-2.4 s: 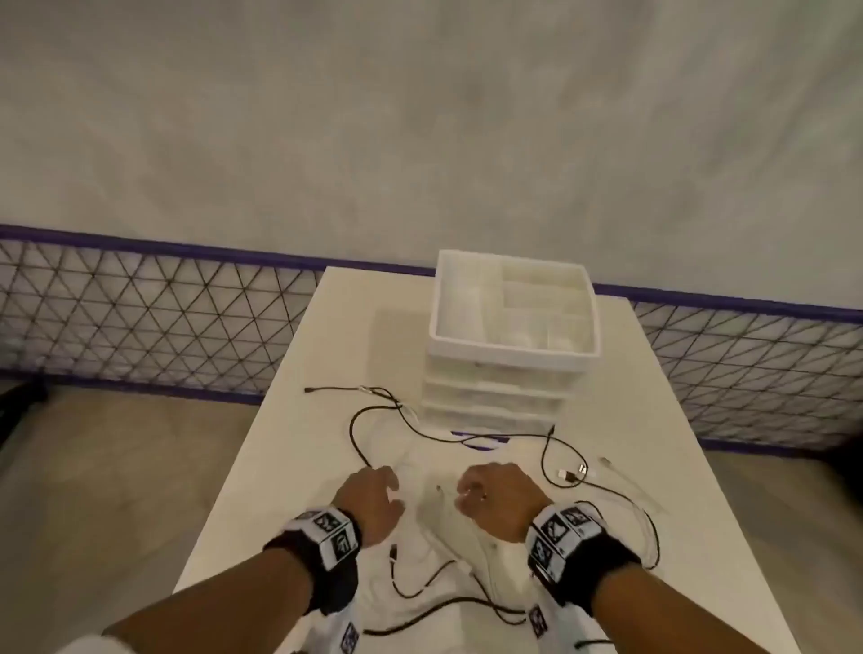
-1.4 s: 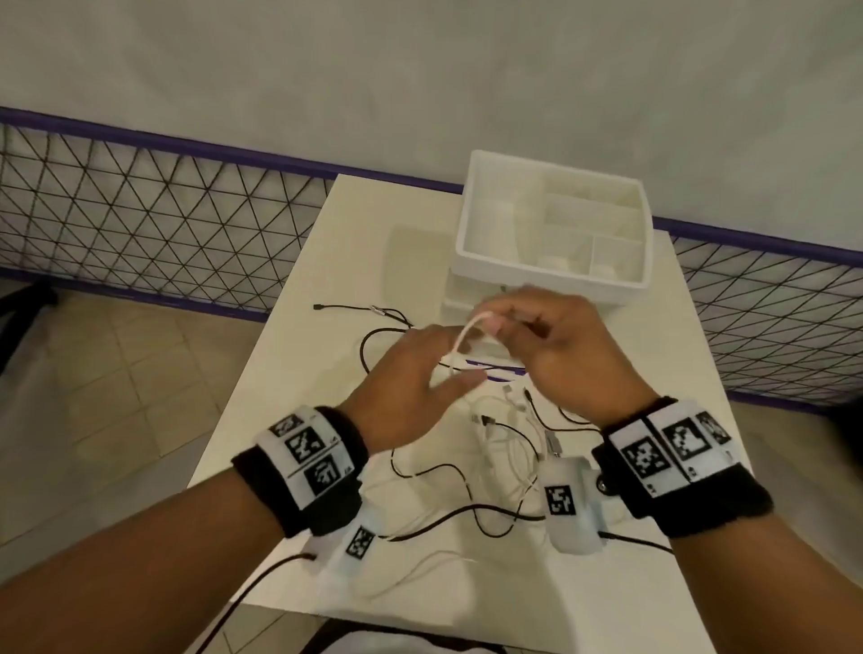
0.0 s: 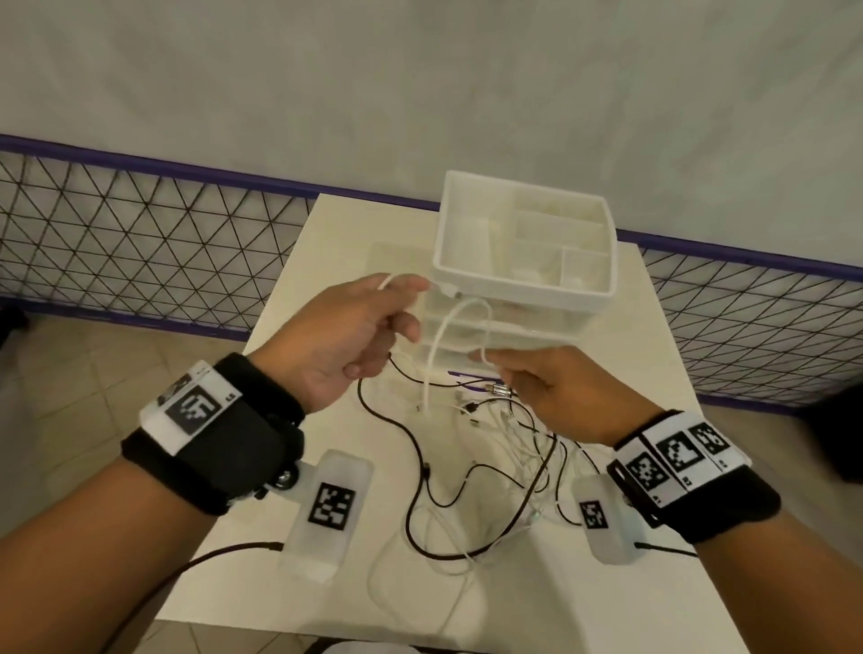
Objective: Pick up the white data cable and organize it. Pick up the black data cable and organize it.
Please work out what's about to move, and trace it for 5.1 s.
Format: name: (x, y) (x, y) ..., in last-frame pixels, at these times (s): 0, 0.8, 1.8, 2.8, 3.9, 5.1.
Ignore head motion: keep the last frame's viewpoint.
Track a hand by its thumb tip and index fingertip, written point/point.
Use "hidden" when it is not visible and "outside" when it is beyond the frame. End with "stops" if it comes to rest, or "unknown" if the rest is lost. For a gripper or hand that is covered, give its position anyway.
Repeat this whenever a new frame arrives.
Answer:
white data cable: (458, 305) (384, 523) (384, 523) (384, 523) (384, 523) (455, 531)
thick black data cable: (411, 519) (399, 531) (492, 367) (422, 267) (410, 289) (455, 449)
left hand: (409, 288)/(428, 287) (366, 384)/(384, 391) (423, 218)/(455, 228) (300, 296)/(301, 311) (276, 210)/(288, 204) (404, 305)/(412, 309)
right hand: (507, 370)/(473, 352) (524, 419)/(528, 411) (453, 270)/(454, 280) (544, 280)/(531, 288) (557, 355)/(555, 370) (594, 402)/(583, 411)

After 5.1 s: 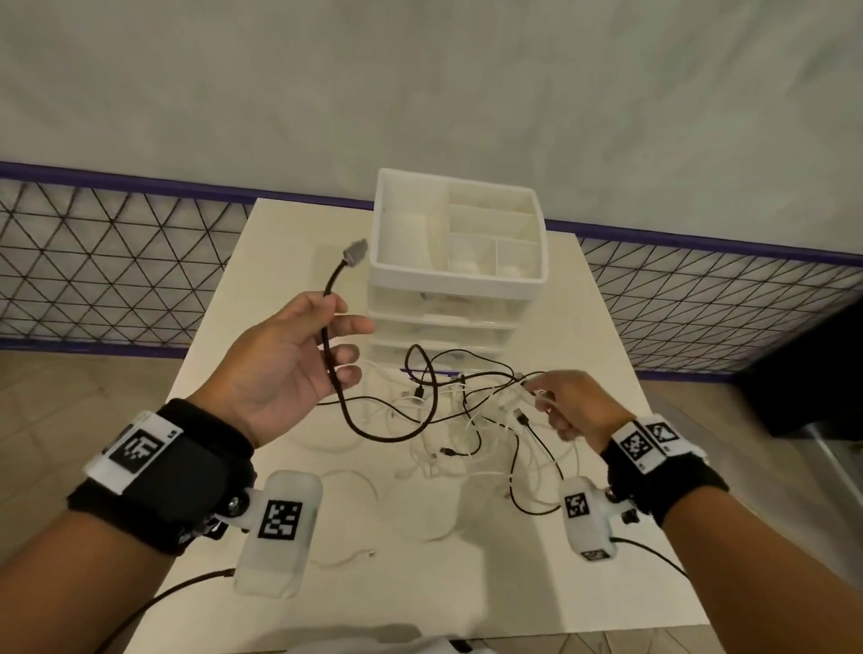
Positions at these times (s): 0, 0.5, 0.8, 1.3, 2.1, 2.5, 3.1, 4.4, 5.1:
white data cable: (391, 519) (423, 396) (384, 316) (359, 317) (356, 424) (378, 433) (368, 420) (341, 425) hidden
thick black data cable: (384, 438) (388, 420) (361, 366) (302, 373) (340, 464) (357, 441) (326, 378) (317, 375) (376, 436)
thin black data cable: (515, 479) (515, 479) (515, 479) (515, 479) (515, 479) (487, 360) (394, 334) (399, 366) (415, 359)
white data cable: hidden hidden hidden (464, 485) (464, 485) (464, 485) (464, 485) (452, 498) (424, 364)
left hand: (336, 304)/(343, 306) (420, 264)/(441, 294) (261, 205)/(296, 228) (89, 227)/(143, 258) (297, 312)/(317, 318) (339, 290)/(352, 296) (257, 237)/(259, 244) (236, 257)/(265, 273) (392, 288)/(399, 338)
right hand: (535, 385)/(526, 394) (414, 312)/(420, 295) (450, 375)/(473, 403) (552, 300)/(565, 317) (556, 462)/(568, 475) (533, 303)/(537, 314) (489, 364)/(485, 392) (503, 440)/(534, 446) (471, 351)/(475, 339)

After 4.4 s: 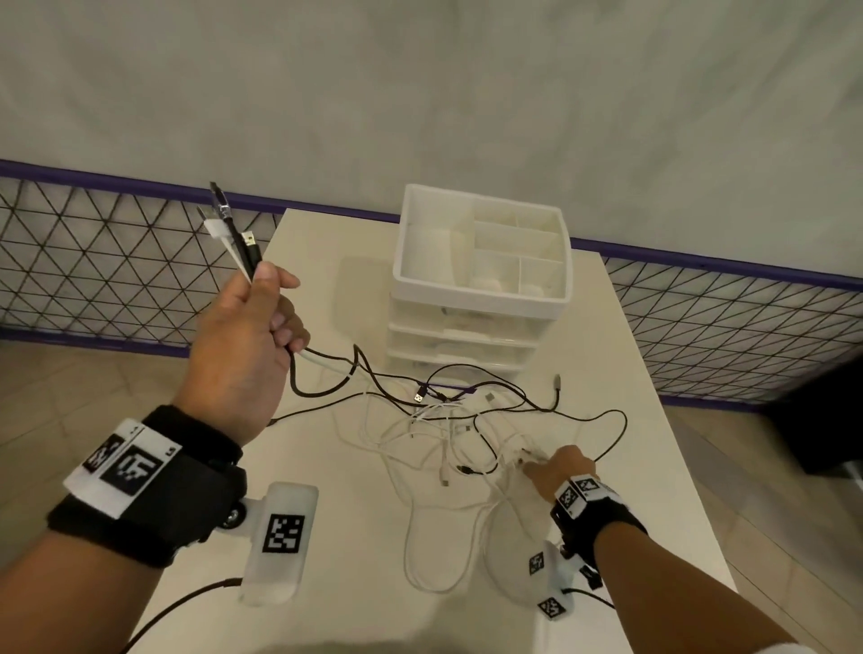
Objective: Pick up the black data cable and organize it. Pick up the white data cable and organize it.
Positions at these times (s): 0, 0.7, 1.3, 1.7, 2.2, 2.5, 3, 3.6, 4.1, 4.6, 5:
thick black data cable: (337, 387) (392, 451) (379, 382) (366, 359) (382, 343) (302, 340) (312, 367) (342, 358) (339, 368) (381, 402) (348, 376)
thin black data cable: (418, 382) (433, 376) (447, 371) (440, 373) (435, 373) (414, 385) hidden hidden hidden hidden hidden
white data cable: (465, 519) (449, 387) (458, 419) (396, 462) (359, 395) (364, 355) (416, 362) (424, 302) (315, 348) (365, 468) (368, 468)
white data cable: hidden hidden (531, 457) (533, 409) (421, 458) (466, 427) (516, 366) (471, 364) (477, 389) (461, 492) (457, 494)
left hand: (266, 267)/(293, 284) (415, 303)/(419, 353) (371, 305)/(385, 314) (307, 255)/(318, 265) (266, 196)/(295, 234) (91, 159)/(135, 211) (314, 198)/(295, 249) (359, 226)/(349, 256) (312, 222)/(313, 251) (347, 369)/(308, 385) (334, 284)/(341, 310)
right hand: (519, 461)/(551, 470) (492, 370)/(497, 358) (531, 356)/(530, 364) (563, 297)/(567, 322) (400, 439)/(423, 448) (531, 394)/(540, 425) (514, 271)/(533, 321) (495, 373)/(498, 403) (539, 407)/(536, 420) (567, 467)/(568, 456) (540, 458)/(557, 456)

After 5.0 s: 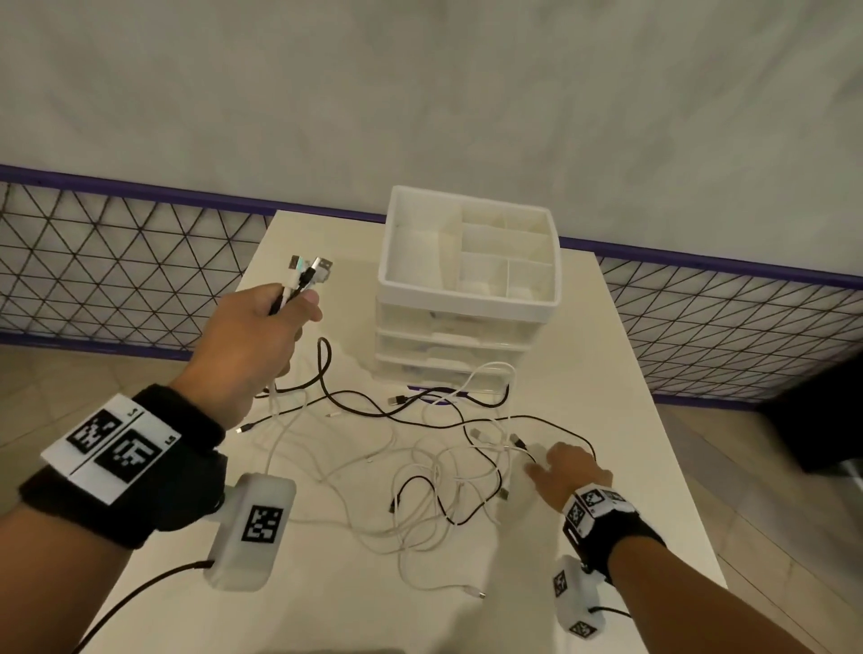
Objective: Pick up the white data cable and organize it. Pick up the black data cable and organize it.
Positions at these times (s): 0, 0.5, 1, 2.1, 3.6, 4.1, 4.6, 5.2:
thick black data cable: (328, 384) (318, 394) hidden hidden hidden (353, 452) (359, 425) hidden
thin black data cable: (465, 423) (479, 428) (397, 438) hidden (397, 451) (422, 397) (389, 537) hidden
bundle of black and white cables: hidden hidden (367, 407) (397, 356) (371, 417) (356, 419) (337, 414) (349, 376)
left hand: (312, 290)/(321, 317) (264, 273)/(265, 281) (398, 304)/(402, 325) (445, 292)/(405, 317) (387, 263)/(392, 301) (245, 257)/(259, 273) (287, 248)/(297, 261) (180, 263)/(180, 270)
right hand: (531, 463)/(549, 460) (594, 364)/(587, 368) (399, 353)/(385, 332) (409, 330)/(402, 327) (364, 386)/(345, 390) (506, 458)/(516, 487) (483, 428)/(486, 353) (476, 404)/(492, 438)

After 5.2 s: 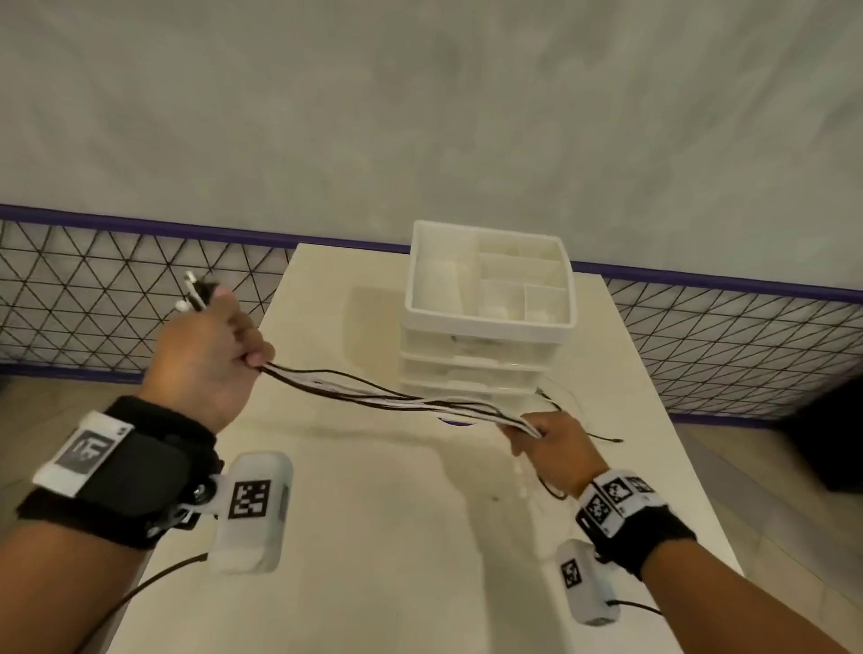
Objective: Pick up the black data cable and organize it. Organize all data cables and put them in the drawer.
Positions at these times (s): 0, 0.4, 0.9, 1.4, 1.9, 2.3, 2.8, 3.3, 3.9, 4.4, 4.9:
bundle of black and white cables: (384, 398) (441, 372) (443, 296) (375, 296) (393, 354) (458, 382) (443, 365) (486, 343) (455, 350) (465, 353) (373, 335)
left hand: (234, 297)/(236, 304) (432, 358)/(392, 307) (410, 246)/(386, 287) (401, 253)/(375, 300) (402, 311)/(404, 337) (507, 370)/(479, 376) (458, 349)/(457, 370) (390, 414)/(374, 434) (404, 343)/(399, 375) (438, 339)/(429, 371) (355, 265)/(349, 284)
right hand: (501, 423)/(519, 455) (472, 368)/(516, 393) (530, 420)/(544, 430) (598, 478)/(607, 476) (551, 412)/(551, 425) (512, 368)/(506, 367) (538, 390)/(539, 388) (537, 341)/(532, 352) (477, 420)/(491, 436) (484, 385)/(502, 388) (609, 439)/(617, 452)

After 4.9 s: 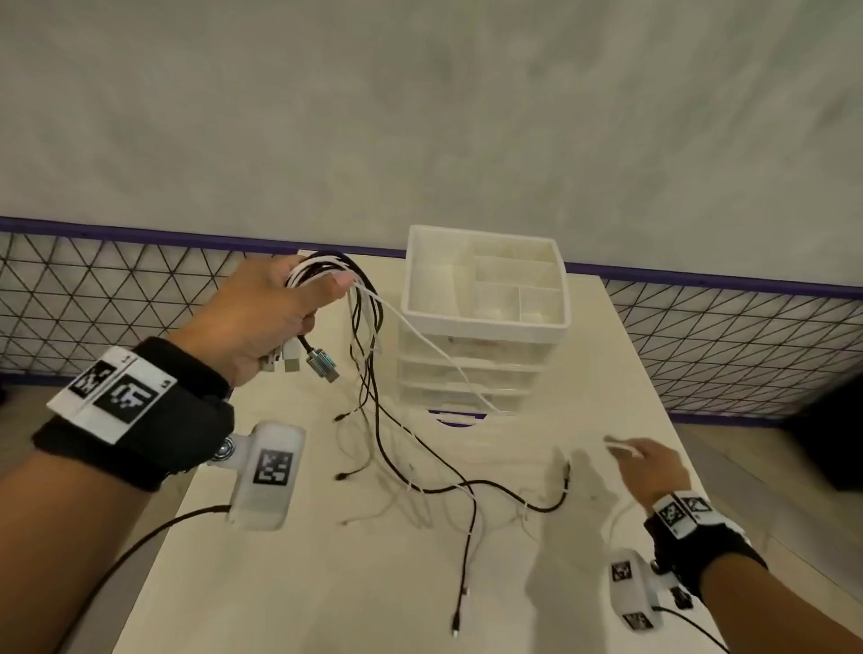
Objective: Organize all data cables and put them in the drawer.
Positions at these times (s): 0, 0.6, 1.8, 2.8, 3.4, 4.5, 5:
bundle of black and white cables: (367, 337) (455, 385) (442, 316) (498, 421) (500, 416) (492, 413) (494, 420)
left hand: (349, 269)/(343, 288) (478, 365)/(482, 382) (402, 280)/(389, 315) (400, 374)/(440, 403) (428, 335)/(449, 374) (462, 351)/(471, 391) (460, 333)/(443, 372)
right hand: (605, 438)/(614, 451) (465, 394)/(474, 365) (446, 367)/(443, 380) (458, 402)/(446, 387) (478, 381)/(461, 362) (471, 386)/(459, 364) (478, 390)/(455, 391)

